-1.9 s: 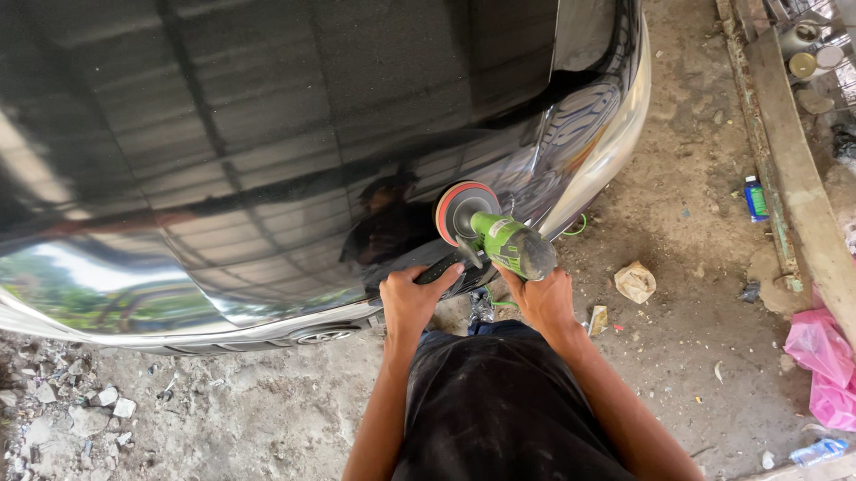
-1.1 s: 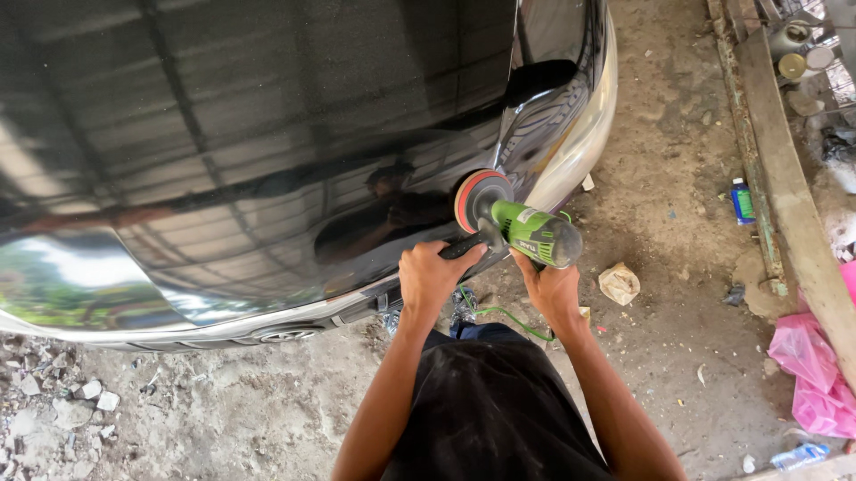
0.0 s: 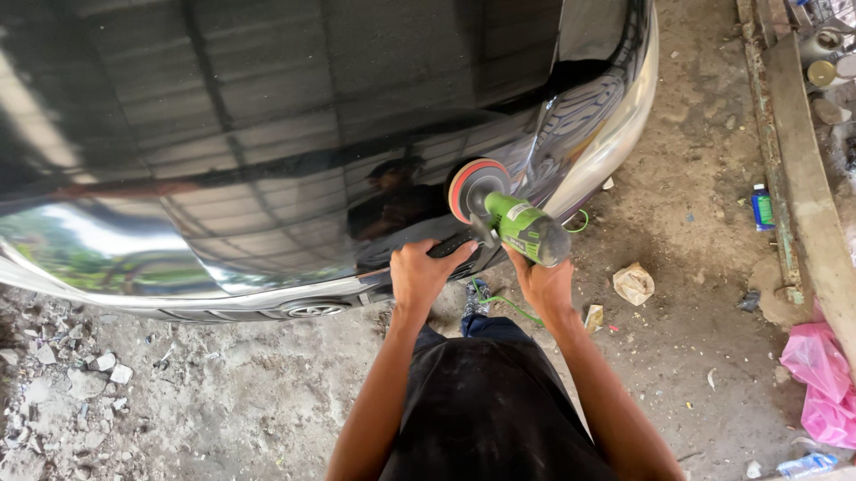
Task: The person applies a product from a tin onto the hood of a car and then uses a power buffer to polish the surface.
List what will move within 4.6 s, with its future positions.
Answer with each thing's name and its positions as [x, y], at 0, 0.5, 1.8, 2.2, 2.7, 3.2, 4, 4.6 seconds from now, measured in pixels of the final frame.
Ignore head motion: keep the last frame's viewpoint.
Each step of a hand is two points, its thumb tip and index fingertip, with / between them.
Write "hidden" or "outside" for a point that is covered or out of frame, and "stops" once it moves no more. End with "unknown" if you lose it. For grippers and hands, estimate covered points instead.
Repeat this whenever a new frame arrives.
green power buffer with orange pad: [507, 216] [447, 237] [402, 289] [399, 303] [408, 303] [425, 295] [462, 281] [484, 270]
left hand: [474, 247]/[443, 255] [415, 273]/[394, 275] [366, 334]/[347, 353] [369, 347]/[348, 358] [377, 345]/[357, 359] [392, 336]/[372, 348] [431, 316]/[407, 326] [452, 302]/[425, 310]
right hand: [507, 244]/[519, 226] [453, 266]/[461, 255] [420, 321]/[440, 309] [413, 330]/[432, 309] [417, 331]/[431, 320] [433, 325]/[442, 316] [466, 309]/[473, 298] [484, 297]/[493, 284]

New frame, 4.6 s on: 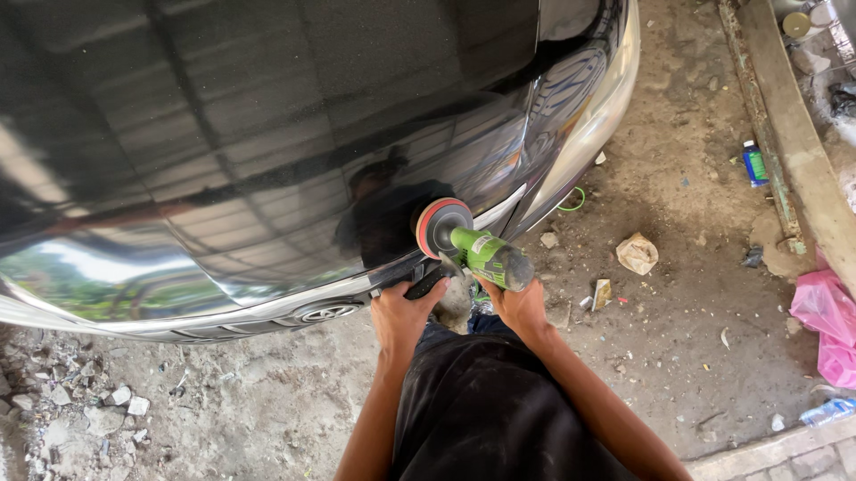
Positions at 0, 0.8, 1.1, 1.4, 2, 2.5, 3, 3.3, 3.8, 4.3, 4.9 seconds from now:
green power buffer with orange pad: [475, 247] [496, 238] [509, 229] [511, 221] [433, 251] [421, 260] [509, 219] [503, 227] [504, 221] [511, 214] [486, 227]
left hand: [445, 283]/[419, 294] [468, 269]/[439, 278] [479, 261]/[444, 280] [480, 251]/[452, 250] [398, 289]/[379, 292] [390, 302]/[371, 312] [475, 254]/[442, 263] [473, 259]/[444, 254] [471, 253]/[438, 258] [479, 247]/[445, 260] [458, 262]/[433, 257]
right hand: [477, 275]/[486, 261] [499, 265]/[508, 248] [511, 257]/[518, 240] [509, 248]/[518, 234] [446, 289]/[455, 272] [439, 296]/[452, 279] [502, 245]/[511, 233] [501, 257]/[509, 238] [502, 250]/[509, 237] [509, 242]/[518, 225] [488, 256]/[496, 240]

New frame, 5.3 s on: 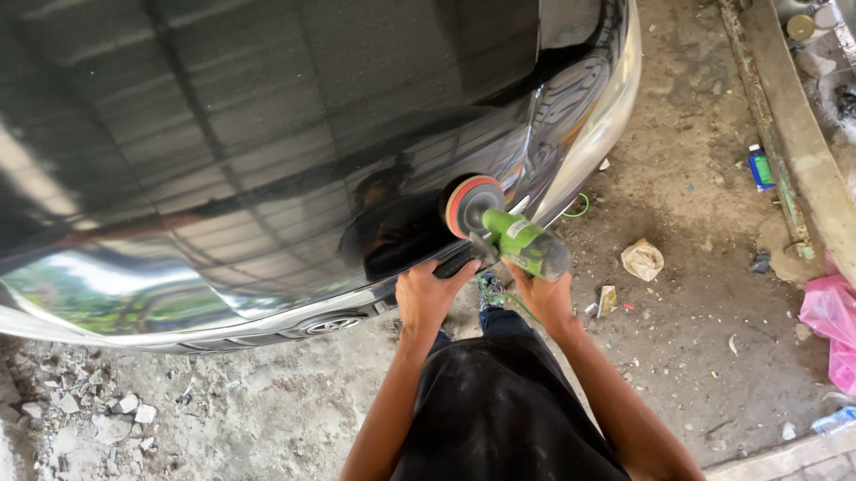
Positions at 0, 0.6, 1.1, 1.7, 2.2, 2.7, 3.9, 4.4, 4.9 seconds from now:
green power buffer with orange pad: [506, 230] [386, 274] [457, 235] [515, 163] [497, 226] [526, 157] [491, 176] [479, 219] [466, 196]
left hand: [477, 264]/[448, 266] [364, 323]/[348, 346] [425, 273]/[407, 282] [482, 204]/[455, 223] [474, 262]/[446, 276] [500, 195]/[468, 215] [471, 217]/[440, 242] [458, 260]/[437, 273] [447, 238]/[423, 260]
right hand: [507, 258]/[516, 240] [420, 311]/[427, 283] [473, 272]/[486, 269] [522, 202]/[549, 210] [514, 257]/[530, 245] [534, 190]/[553, 177] [503, 210]/[533, 206] [508, 251]/[521, 237] [489, 227]/[513, 211]

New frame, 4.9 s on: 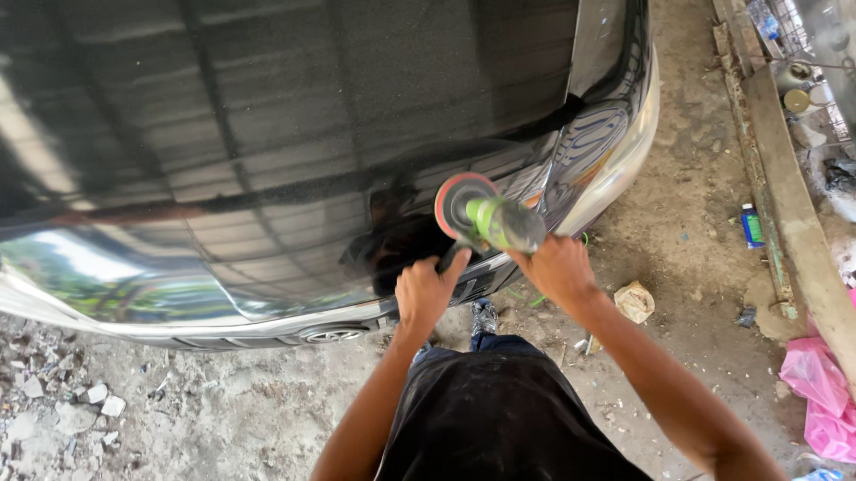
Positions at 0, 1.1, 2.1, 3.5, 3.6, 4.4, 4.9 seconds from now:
green power buffer with orange pad: [488, 215] [405, 303] [450, 217] [416, 205] [416, 217] [430, 232] [428, 289]
left hand: [468, 253]/[440, 273] [393, 344]/[377, 366] [433, 257]/[414, 280] [401, 249]/[387, 278] [400, 260]/[388, 283] [409, 273]/[390, 289] [406, 329]/[382, 345]
right hand: [508, 247]/[532, 234] [454, 335]/[452, 310] [470, 247]/[496, 229] [439, 238]/[465, 209] [443, 245]/[462, 209] [451, 268]/[478, 256] [456, 326]/[469, 301]

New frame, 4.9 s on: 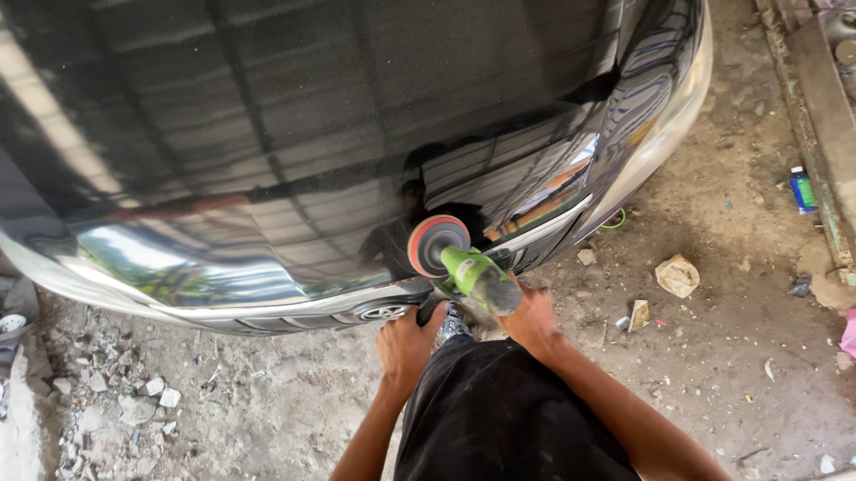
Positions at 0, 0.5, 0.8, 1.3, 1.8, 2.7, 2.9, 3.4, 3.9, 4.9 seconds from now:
green power buffer with orange pad: [463, 266] [461, 275] [468, 274] [559, 235] [623, 205] [659, 147] [656, 166] [625, 176] [628, 148] [646, 166]
left hand: [444, 305]/[421, 323] [441, 314]/[415, 329] [446, 314]/[418, 329] [530, 267]/[489, 279] [596, 233]/[547, 246] [643, 168]/[593, 182] [637, 187]/[587, 205] [603, 208]/[558, 228] [605, 183]/[560, 211] [630, 192]/[586, 217]
right hand: [492, 302]/[504, 277] [498, 319]/[493, 299] [486, 313]/[498, 291] [558, 265]/[569, 249] [619, 231]/[633, 214] [647, 179]/[653, 170] [649, 190]/[659, 177] [627, 204]/[638, 185] [631, 180]/[641, 161] [647, 192]/[659, 173]

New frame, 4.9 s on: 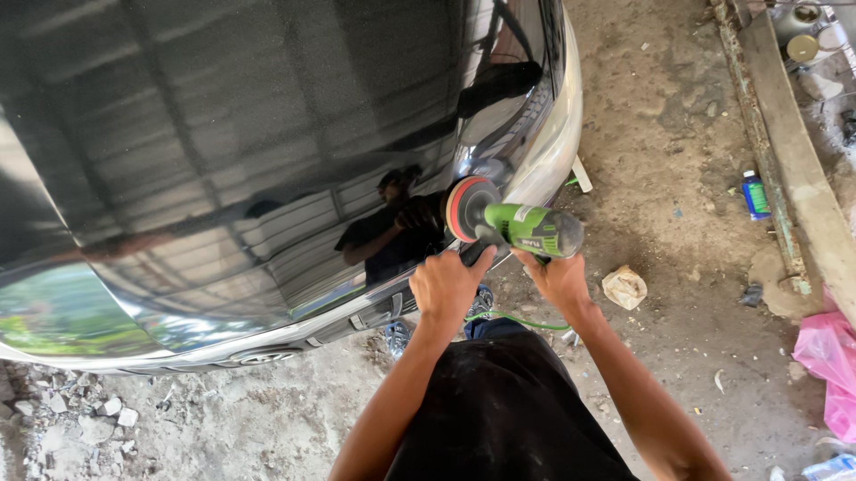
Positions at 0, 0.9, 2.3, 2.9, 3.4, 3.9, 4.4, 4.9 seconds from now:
green power buffer with orange pad: [512, 222] [498, 201] [426, 217] [432, 215] [428, 200] [316, 244] [424, 215] [332, 238]
left hand: [493, 252]/[456, 274] [475, 232]/[438, 253] [406, 260]/[380, 294] [411, 256]/[391, 282] [404, 241]/[379, 267] [301, 285]/[287, 316] [389, 249]/[363, 257] [293, 283]/[275, 283]
right hand: [516, 248]/[528, 227] [501, 231]/[512, 212] [438, 252]/[466, 241] [448, 244]/[491, 243] [442, 231]/[480, 218] [358, 291]/[368, 257] [460, 252]/[464, 241] [370, 276]/[382, 267]

